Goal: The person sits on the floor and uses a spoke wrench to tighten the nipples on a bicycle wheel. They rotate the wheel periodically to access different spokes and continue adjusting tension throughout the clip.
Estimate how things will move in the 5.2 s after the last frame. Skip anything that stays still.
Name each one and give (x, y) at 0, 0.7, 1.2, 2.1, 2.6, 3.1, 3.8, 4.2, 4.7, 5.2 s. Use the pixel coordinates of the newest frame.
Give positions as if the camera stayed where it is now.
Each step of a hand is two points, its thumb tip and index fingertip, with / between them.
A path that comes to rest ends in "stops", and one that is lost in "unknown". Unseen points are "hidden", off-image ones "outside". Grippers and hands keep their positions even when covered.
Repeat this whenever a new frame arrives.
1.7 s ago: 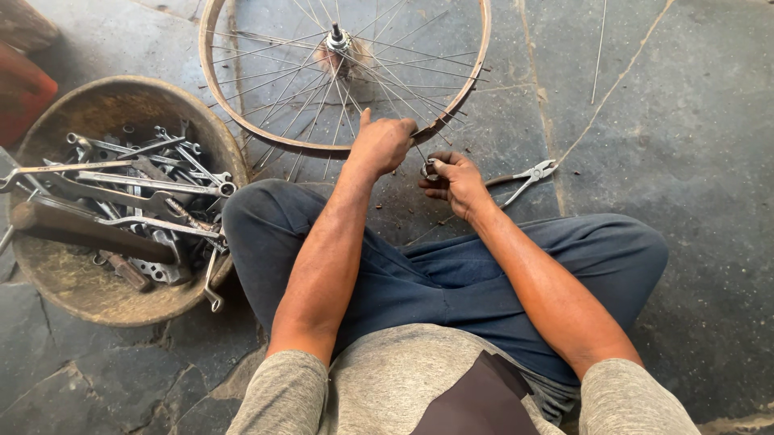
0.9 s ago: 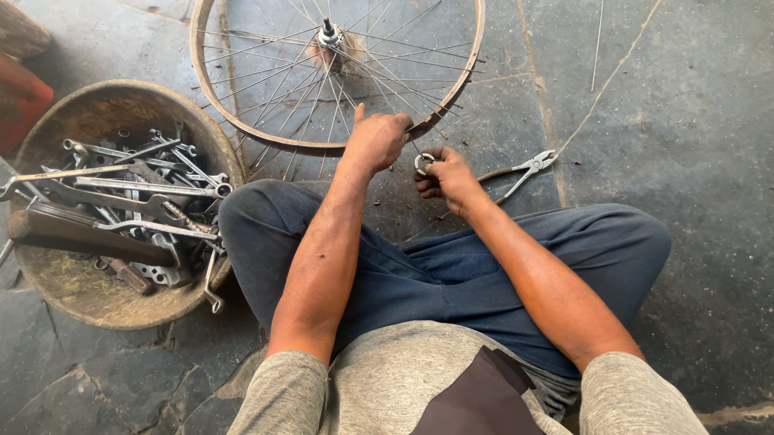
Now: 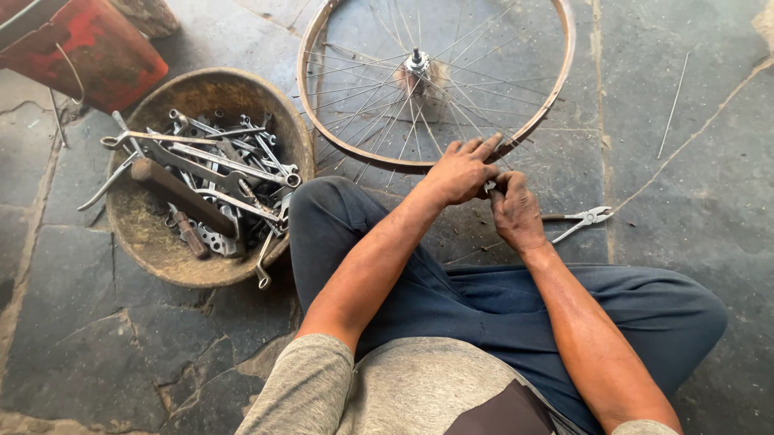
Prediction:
rusty spoked bicycle wheel: (423, 65) (426, 64) (423, 77) (421, 93) (421, 85) (428, 80) (428, 80) (429, 77) (432, 72) (436, 73)
small round metal spoke wrench: (491, 186) (495, 189) (511, 177) (513, 208) (490, 227) (493, 218) (491, 200) (493, 203) (500, 200) (510, 190)
left hand: (485, 189)/(498, 175) (492, 183)/(502, 178) (477, 185)/(482, 183) (450, 175)/(451, 169) (463, 186)/(467, 184) (469, 166)/(474, 162) (479, 170)/(473, 167) (480, 172)/(475, 167) (482, 168)/(479, 161) (499, 193)/(506, 179)
right hand: (494, 189)/(505, 180) (506, 173)/(493, 196) (506, 178)/(502, 179) (511, 201)/(508, 193) (483, 210)/(481, 214) (492, 195)/(485, 210) (497, 203)/(493, 188) (496, 207)/(489, 196) (506, 203)/(516, 181) (514, 197)/(526, 167)

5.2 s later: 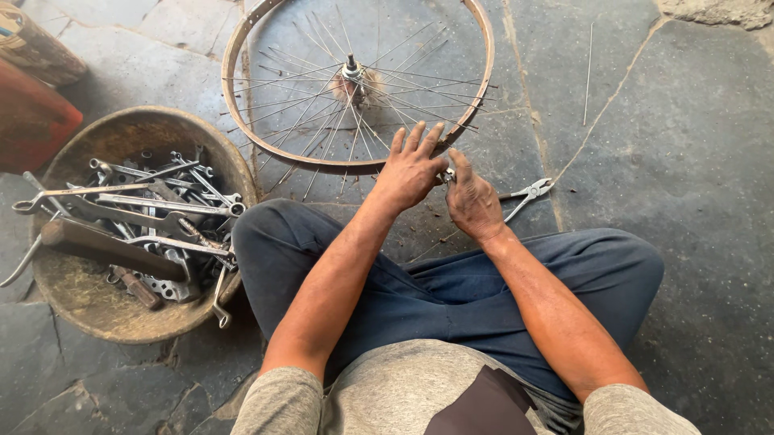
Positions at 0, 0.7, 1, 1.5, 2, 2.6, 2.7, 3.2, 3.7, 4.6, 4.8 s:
small round metal spoke wrench: (447, 175) (443, 183) (439, 184) (445, 176) (442, 188) (440, 202) (436, 200) (439, 201) (446, 200) (452, 205) (439, 209)
left hand: (440, 180)/(443, 165) (429, 170)/(431, 171) (426, 170)/(430, 170) (427, 167)/(431, 167) (425, 168)/(430, 168) (422, 173)/(427, 171) stops
right hand: (453, 181)/(456, 150) (441, 181)/(445, 182) (430, 196)/(442, 187) (442, 186)/(448, 183) (448, 177)/(439, 180) (432, 178)/(422, 191) (426, 181)/(420, 190) (430, 179)/(421, 190) (439, 170)/(428, 186) (448, 176)/(438, 189) (425, 188)/(421, 197)

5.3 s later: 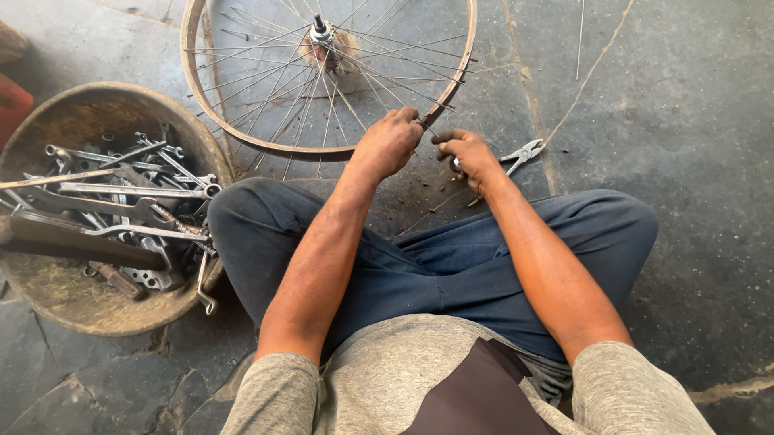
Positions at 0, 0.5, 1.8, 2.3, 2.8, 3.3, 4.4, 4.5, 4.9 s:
small round metal spoke wrench: (456, 164) (438, 168) (428, 154) (425, 154) (431, 148) (437, 141) (431, 146) stops
left hand: (407, 139)/(411, 140) (407, 136)/(409, 125) (403, 135)/(407, 131) (402, 136)/(407, 131) (405, 134)/(409, 129) (406, 125)/(427, 101) (418, 139)/(430, 135) stops
right hand: (442, 143)/(435, 143) (426, 150)/(423, 152) (431, 151)/(423, 140) (428, 154)/(423, 146) (439, 146)/(440, 132) (442, 140)/(446, 121) (434, 142)/(443, 134) (442, 132)/(437, 151) (433, 133)/(431, 158)

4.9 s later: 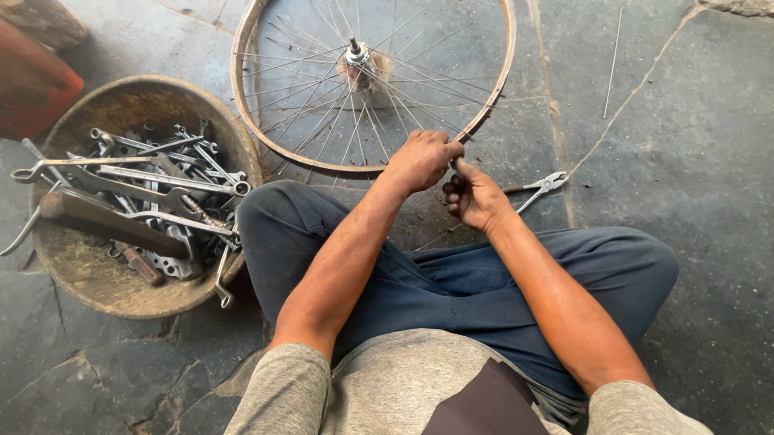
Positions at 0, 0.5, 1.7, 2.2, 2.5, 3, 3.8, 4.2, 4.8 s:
small round metal spoke wrench: (457, 169) (452, 177) (461, 182) (452, 187) (451, 185) (448, 189) (452, 188) stops
left hand: (443, 162)/(459, 155) (446, 173)/(455, 169) (449, 172)/(467, 163) (442, 188)/(455, 183) (441, 185)/(459, 179) (439, 188)/(444, 184) (443, 182)/(450, 180) (450, 179)/(462, 169) (441, 181)/(448, 178)
right hand: (459, 156)/(455, 180) (443, 183)/(465, 179) (454, 172)/(455, 188) (441, 195)/(448, 201) (442, 195)/(450, 200) (438, 195)/(442, 193) (465, 169)/(451, 197) (466, 167)/(452, 187) (456, 186)/(462, 184)

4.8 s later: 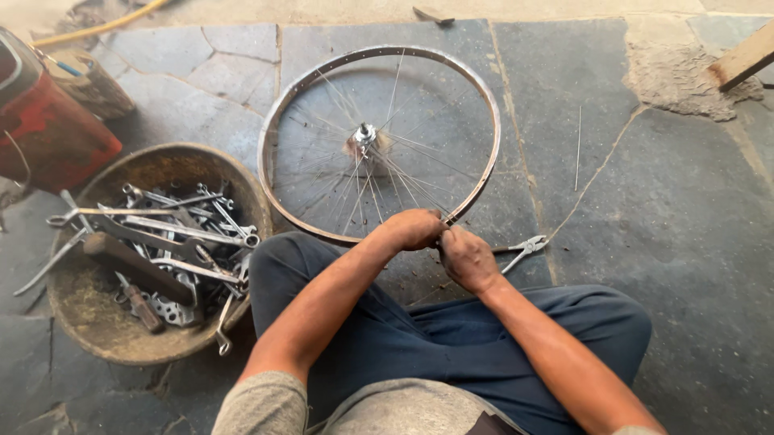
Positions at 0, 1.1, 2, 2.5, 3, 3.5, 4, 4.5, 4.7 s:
small round metal spoke wrench: (443, 243) (447, 250) (458, 244) (462, 247) (459, 241) (449, 253) (435, 244) (442, 235) (445, 231)
left hand: (432, 242)/(438, 240) (439, 248)/(432, 247) (442, 224)/(434, 223) (435, 226)/(433, 218) (430, 229)/(439, 193) (421, 224)/(424, 222) (423, 227)/(422, 222) (423, 225)/(427, 219) (424, 221)/(432, 211)
right hand: (445, 246)/(451, 244) (445, 247)/(444, 245) (462, 238)/(459, 239) (464, 236)/(460, 237) (463, 232)/(459, 234) (447, 232)/(445, 243) (430, 223)/(428, 231) (434, 221)/(442, 222) (437, 219)/(443, 221)

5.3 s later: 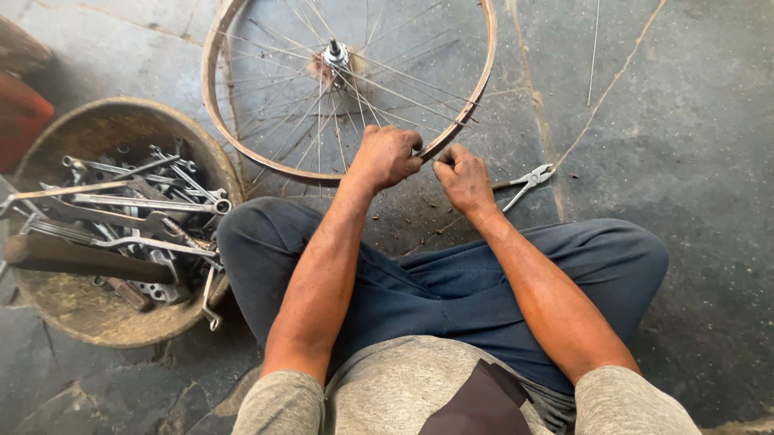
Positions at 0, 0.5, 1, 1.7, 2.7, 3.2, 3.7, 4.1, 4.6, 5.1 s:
left hand: (414, 160)/(414, 150) (416, 157)/(415, 155) (423, 166)/(421, 154) (422, 162)/(420, 152) (424, 165)/(420, 151) (425, 165)/(422, 150) (425, 164)/(422, 152) (427, 165)/(423, 152) (427, 164)/(422, 151) (424, 160)/(442, 145)
right hand: (437, 164)/(444, 164) (431, 157)/(431, 166) (451, 167)/(447, 184) (453, 160)/(438, 168) (454, 164)/(448, 175) (453, 166)/(449, 172) (447, 175)/(444, 170) (458, 173)/(455, 165) (453, 172)/(452, 166) (452, 174)/(462, 151)

